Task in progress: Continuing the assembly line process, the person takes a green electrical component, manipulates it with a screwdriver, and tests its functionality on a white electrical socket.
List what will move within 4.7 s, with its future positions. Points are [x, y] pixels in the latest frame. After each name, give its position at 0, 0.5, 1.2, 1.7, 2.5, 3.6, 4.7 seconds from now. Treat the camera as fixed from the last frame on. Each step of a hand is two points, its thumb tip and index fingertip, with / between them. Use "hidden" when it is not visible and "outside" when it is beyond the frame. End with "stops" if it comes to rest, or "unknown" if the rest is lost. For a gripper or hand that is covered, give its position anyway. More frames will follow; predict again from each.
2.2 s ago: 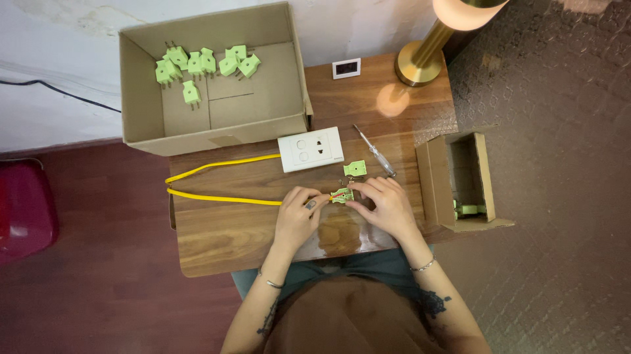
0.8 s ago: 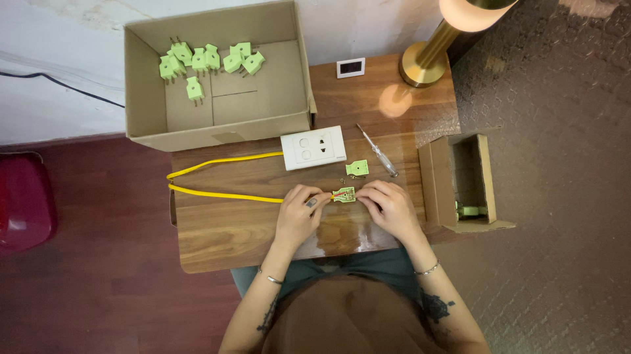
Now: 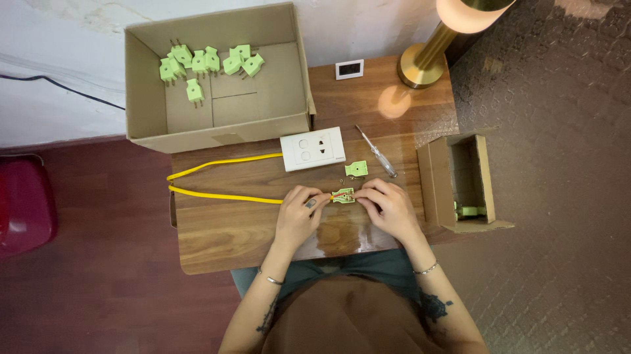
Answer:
right hand: [359, 198]/[356, 197] [365, 183]/[362, 180] [361, 192]/[359, 191] [354, 196]/[354, 195] [351, 198]/[352, 191] [356, 192]/[355, 188] [366, 180]/[363, 164]

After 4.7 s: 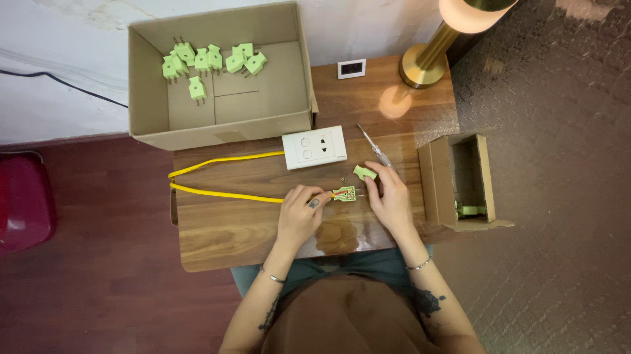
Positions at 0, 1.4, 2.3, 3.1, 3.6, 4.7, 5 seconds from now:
green plug cover: [365, 173] [356, 187] [344, 194] stops
left hand: [327, 196]/[330, 195] [327, 196]/[330, 195] [326, 197]/[331, 196] [345, 202]/[344, 191] [344, 194]/[343, 194] [330, 188]/[341, 183] [326, 189]/[337, 182]
right hand: [367, 178]/[364, 163] [358, 197]/[357, 179] [349, 203]/[345, 187] [348, 203]/[346, 191] [355, 196]/[352, 190] [347, 199]/[348, 187] [346, 199]/[348, 186]

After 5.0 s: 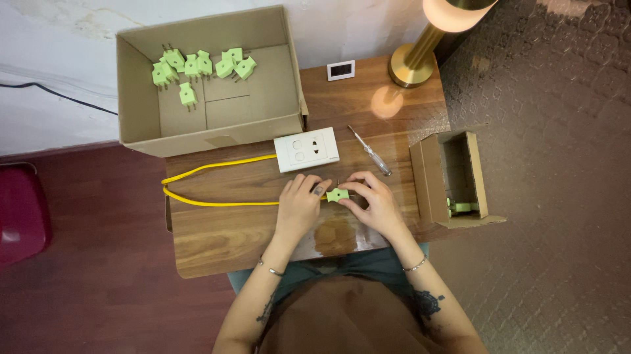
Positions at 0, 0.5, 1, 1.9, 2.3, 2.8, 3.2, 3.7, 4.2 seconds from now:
left hand: [319, 191]/[329, 184] [325, 187]/[325, 180] [325, 185]/[322, 183] [337, 199]/[336, 196] [336, 203]/[336, 198] stops

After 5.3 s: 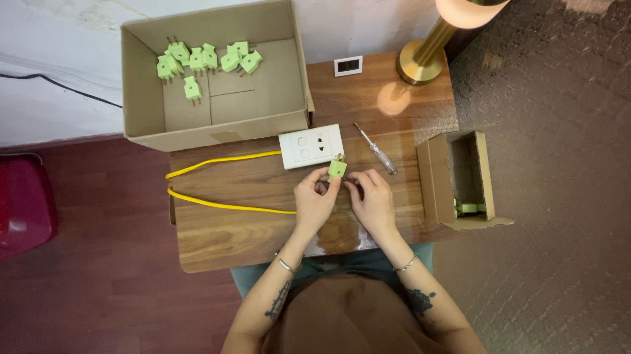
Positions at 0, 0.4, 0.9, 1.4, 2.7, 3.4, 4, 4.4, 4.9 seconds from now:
clear-handled screwdriver: [376, 148] [376, 148] [376, 148] [376, 148] [378, 182] [370, 190] stops
right hand: [347, 183]/[349, 180] [351, 181]/[351, 182] [350, 180]/[354, 180] [356, 177]/[357, 177] [387, 197]/[391, 190] [382, 203]/[380, 196] [381, 198]/[383, 188] [381, 198]/[378, 185] [380, 197]/[380, 180]

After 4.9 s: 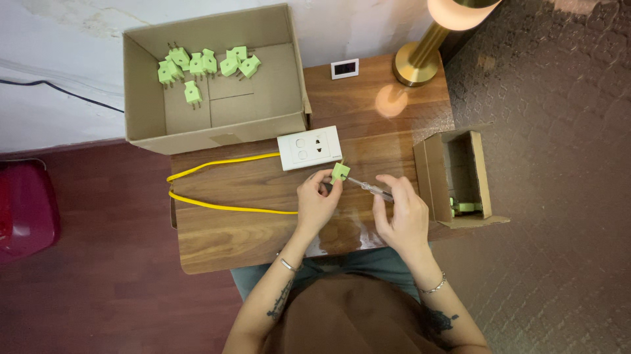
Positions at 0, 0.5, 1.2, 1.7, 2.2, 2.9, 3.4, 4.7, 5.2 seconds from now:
right hand: [378, 196]/[377, 179] [379, 194]/[381, 178] [381, 195]/[379, 179] [378, 196]/[379, 180] [375, 193]/[380, 182] [380, 191]/[381, 182] [374, 193]/[378, 192] stops

